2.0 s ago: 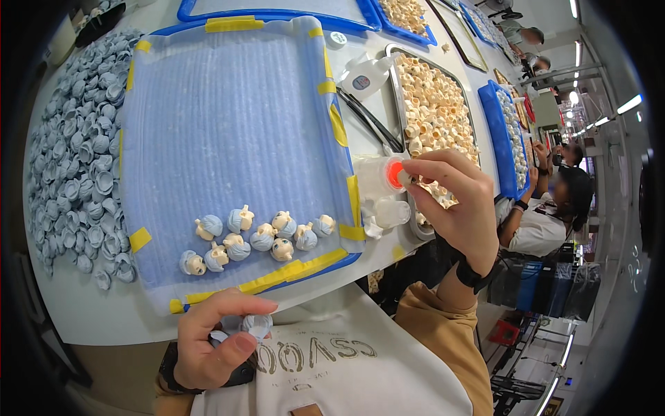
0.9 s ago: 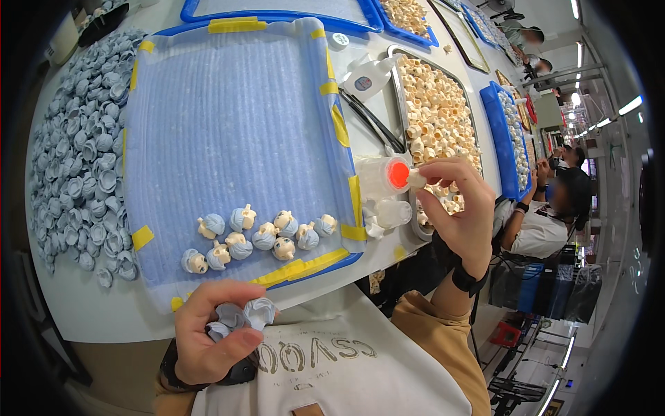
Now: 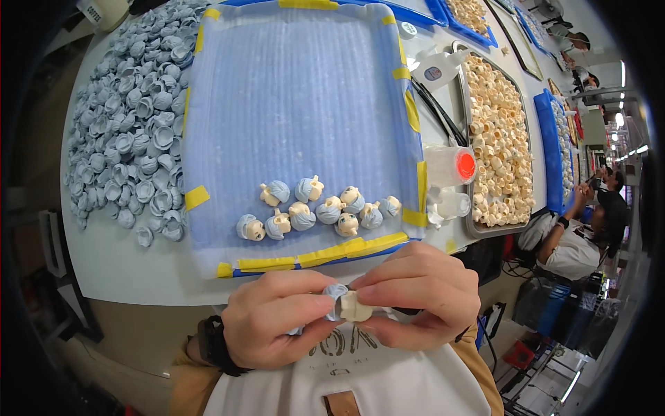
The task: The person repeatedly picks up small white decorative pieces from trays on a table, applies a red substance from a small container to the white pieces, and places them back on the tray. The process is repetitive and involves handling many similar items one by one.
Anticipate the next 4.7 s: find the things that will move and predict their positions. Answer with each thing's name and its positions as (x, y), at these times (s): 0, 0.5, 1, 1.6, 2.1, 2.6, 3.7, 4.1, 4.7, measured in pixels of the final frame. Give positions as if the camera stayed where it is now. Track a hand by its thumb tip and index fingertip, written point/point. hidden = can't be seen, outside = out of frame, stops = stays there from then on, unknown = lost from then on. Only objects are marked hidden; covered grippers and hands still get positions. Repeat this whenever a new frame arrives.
cream doll head: (356, 306) (345, 316) (315, 322) (333, 183) stops
light blue doll hair piece: (335, 301) (328, 319) (304, 324) (324, 178) stops
cream doll head: hidden hidden hidden hidden (509, 163) hidden (472, 170) (470, 169) (478, 175)
left hand: (342, 322)/(331, 301) (333, 337)/(322, 301) (292, 324)/(293, 308) (278, 302)/(272, 285) (306, 307)/(323, 266) (333, 315)/(334, 270) (318, 319)/(310, 268) (320, 314)/(303, 264) (322, 325)/(306, 278)
right hand: (362, 317)/(364, 289) (334, 337)/(327, 295) (308, 351)/(304, 290) (328, 271)/(336, 223) (509, 169)/(516, 160) (369, 302)/(364, 279) (477, 176)/(477, 162) (477, 179)/(475, 157) (478, 185)/(485, 167)

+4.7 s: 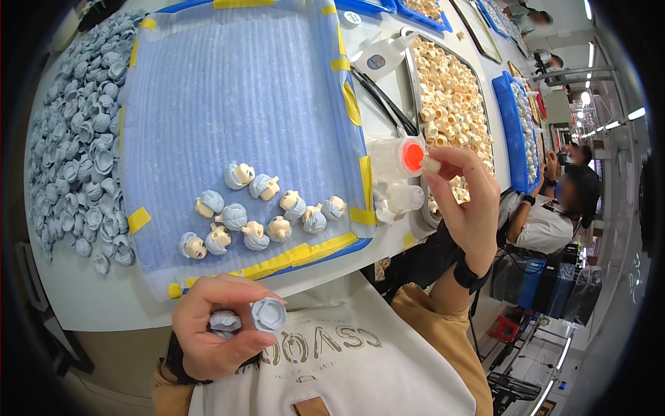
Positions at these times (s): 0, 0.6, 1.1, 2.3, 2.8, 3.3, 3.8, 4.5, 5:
cream doll head: (430, 164) (443, 179) (285, 321) (292, 177) stops
light blue doll hair piece: (268, 314) (278, 313) (273, 315) (269, 136) stops
cream doll head: hidden hidden hidden hidden (470, 173) hidden hidden (419, 162) (435, 169)
light blue doll hair piece: hidden hidden hidden hidden (252, 326) (263, 325) (274, 324) (274, 317) (268, 307)
left hand: (275, 338)/(251, 292) (271, 336)/(262, 289) (277, 334)/(265, 281) (200, 331)/(226, 291) (222, 324)/(254, 290) (289, 389)/(286, 328) (272, 336)/(289, 318) (271, 339)/(267, 287) (261, 328)/(252, 281)
right hand: (431, 174)/(437, 155) (448, 188)/(453, 166) (301, 334)/(285, 305) (459, 180)/(462, 164) (475, 172)/(476, 162) (285, 351)/(265, 328) (307, 338)/(291, 321) (427, 170)/(431, 148) (435, 179)/(448, 163)

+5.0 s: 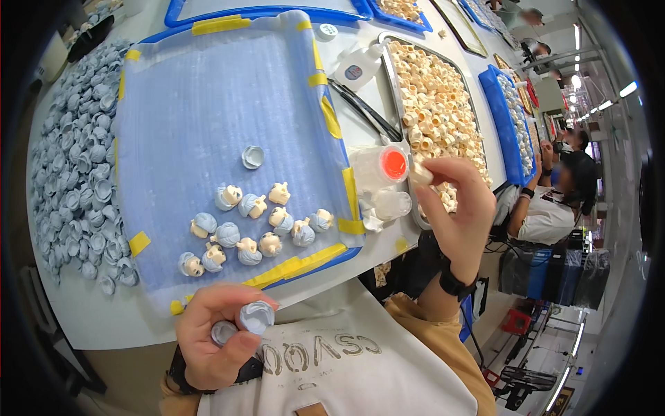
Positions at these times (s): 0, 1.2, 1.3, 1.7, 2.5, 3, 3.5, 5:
cream doll head: (279, 193) (279, 193) (279, 193) (279, 193) (279, 193) (281, 191) (320, 213) (299, 328)
light blue doll hair piece: (253, 157) (253, 157) (253, 157) (253, 157) (253, 157) (253, 157) (253, 157) (281, 330)
cream doll head: (422, 174) (289, 343) (297, 347) (299, 278) (310, 138) stops
light blue doll hair piece: (257, 316) (274, 362) (284, 365) (296, 246) (301, 135) stops
light blue doll hair piece: (223, 333) hidden hidden (191, 361) (188, 345) (72, 277) hidden (242, 340)
left hand: (256, 336)/(247, 294) (298, 364)/(276, 352) (290, 367)/(282, 360) (167, 328)/(173, 305) (165, 356)/(188, 324) (63, 242)/(92, 248) (249, 176)/(241, 130) (295, 347)/(274, 314)
right hand: (419, 185)/(431, 168) (297, 379)/(275, 336) (301, 375)/(283, 344) (305, 255)/(307, 245) (315, 208)/(282, 179) (309, 190)/(304, 184) (350, 224)/(353, 220) (315, 321)/(325, 319)

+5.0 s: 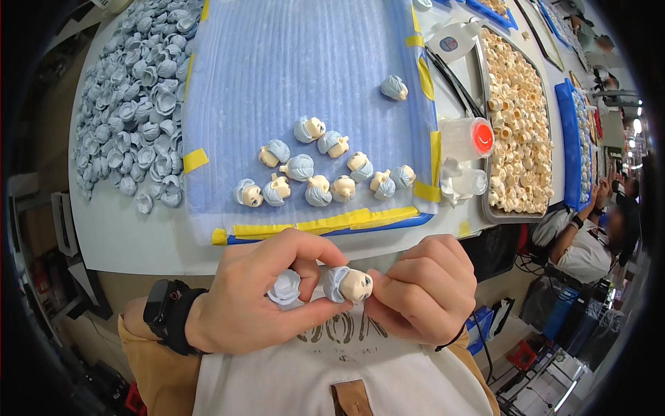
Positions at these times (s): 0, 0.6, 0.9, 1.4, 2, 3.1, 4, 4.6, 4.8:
cream doll head: (356, 285) (313, 293) (318, 300) (348, 315) (362, 306) (410, 106) stops
light blue doll hair piece: (336, 283) (302, 288) (309, 292) (335, 306) (347, 306) (401, 109) stops
cream doll head: hidden hidden hidden hidden hidden (525, 174) (318, 271) (496, 148) (484, 150)
light blue doll hair piece: (284, 288) (278, 292) (293, 298) (299, 312) hidden (300, 274) (303, 270) stops
left hand: (340, 308)/(330, 264) (318, 308)/(312, 261) (325, 312)/(320, 267) (334, 324)/(343, 290) (343, 321)/(347, 266) (307, 293)/(332, 253) (331, 300)/(343, 261) (294, 279)/(317, 237) (294, 281)/(313, 238)
right hand: (370, 283)/(384, 281) (354, 303)/(349, 289) (361, 308)/(349, 289) (338, 328)/(338, 282) (358, 328)/(359, 294) (532, 178)/(539, 168) (356, 299)/(351, 274) (503, 152)/(511, 136) (493, 149)/(501, 134)

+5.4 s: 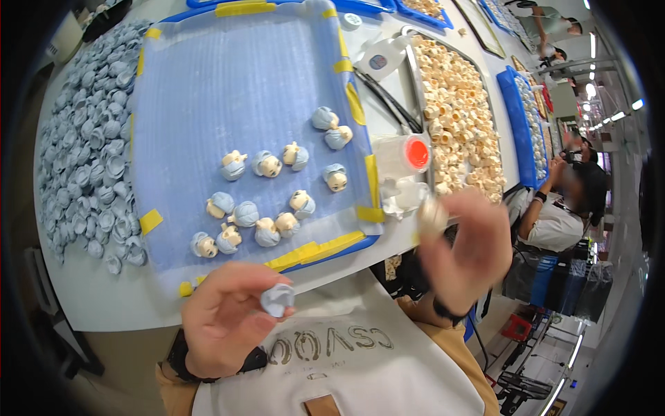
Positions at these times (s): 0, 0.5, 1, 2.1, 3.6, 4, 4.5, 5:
cream doll head: (431, 215) (299, 320) (310, 318) (331, 204) stops
light blue doll hair piece: (277, 300) (285, 311) (293, 314) (340, 209) stops
cream doll head: hidden hidden hidden hidden (475, 175) (490, 218) (249, 321) (442, 167)
light blue doll hair piece: hidden hidden hidden hidden hidden hidden (224, 321) (239, 332)
left hand: (271, 323)/(267, 274) (287, 340)/(273, 301) (293, 327)/(289, 327) (92, 284)/(65, 246) (72, 277)/(71, 275) (63, 323)/(87, 355) (230, 332)/(249, 316) (253, 340)/(255, 313)
right hand: (417, 228)/(440, 202) (313, 329)/(312, 308) (306, 344)/(307, 302) (467, 209)/(487, 176) (474, 182)/(478, 167) (490, 225)/(503, 203) (282, 332)/(263, 313) (448, 176)/(458, 150)

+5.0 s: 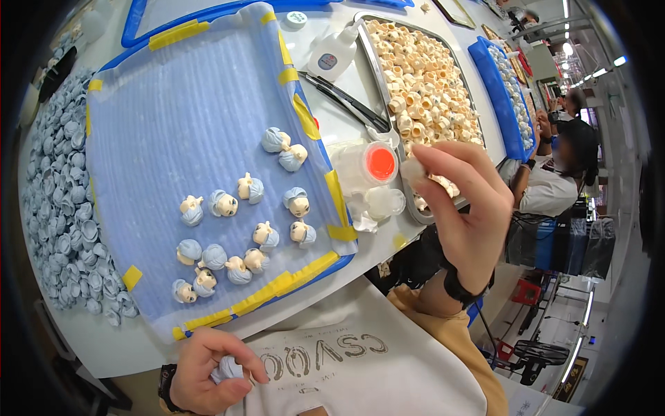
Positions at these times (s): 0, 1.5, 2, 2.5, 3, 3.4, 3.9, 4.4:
cream doll head: (412, 171) (273, 349) (285, 339) (281, 332) (284, 342) (288, 333) (285, 241) (285, 241)
light blue doll hair piece: (232, 367) (267, 339) (274, 335) (266, 324) (274, 341) (284, 341) (289, 251) (289, 251)
light blue doll hair piece: (218, 375) (225, 346) (229, 344) (229, 343) (231, 349) (219, 361) (205, 374) (252, 352)
left hand: (241, 379)/(243, 348) (247, 342)/(267, 332) (254, 334)/(268, 325) (258, 348)/(263, 319) (250, 347)/(274, 332) (267, 332)/(284, 327) (194, 402)/(223, 361) (255, 372)/(271, 331)
right hand: (418, 183)/(426, 155) (299, 354)/(279, 344) (315, 348)/(288, 330) (309, 341)/(287, 331) (301, 351)/(273, 331) (271, 346)/(267, 315) (399, 219)/(413, 180) (453, 190)/(459, 173)

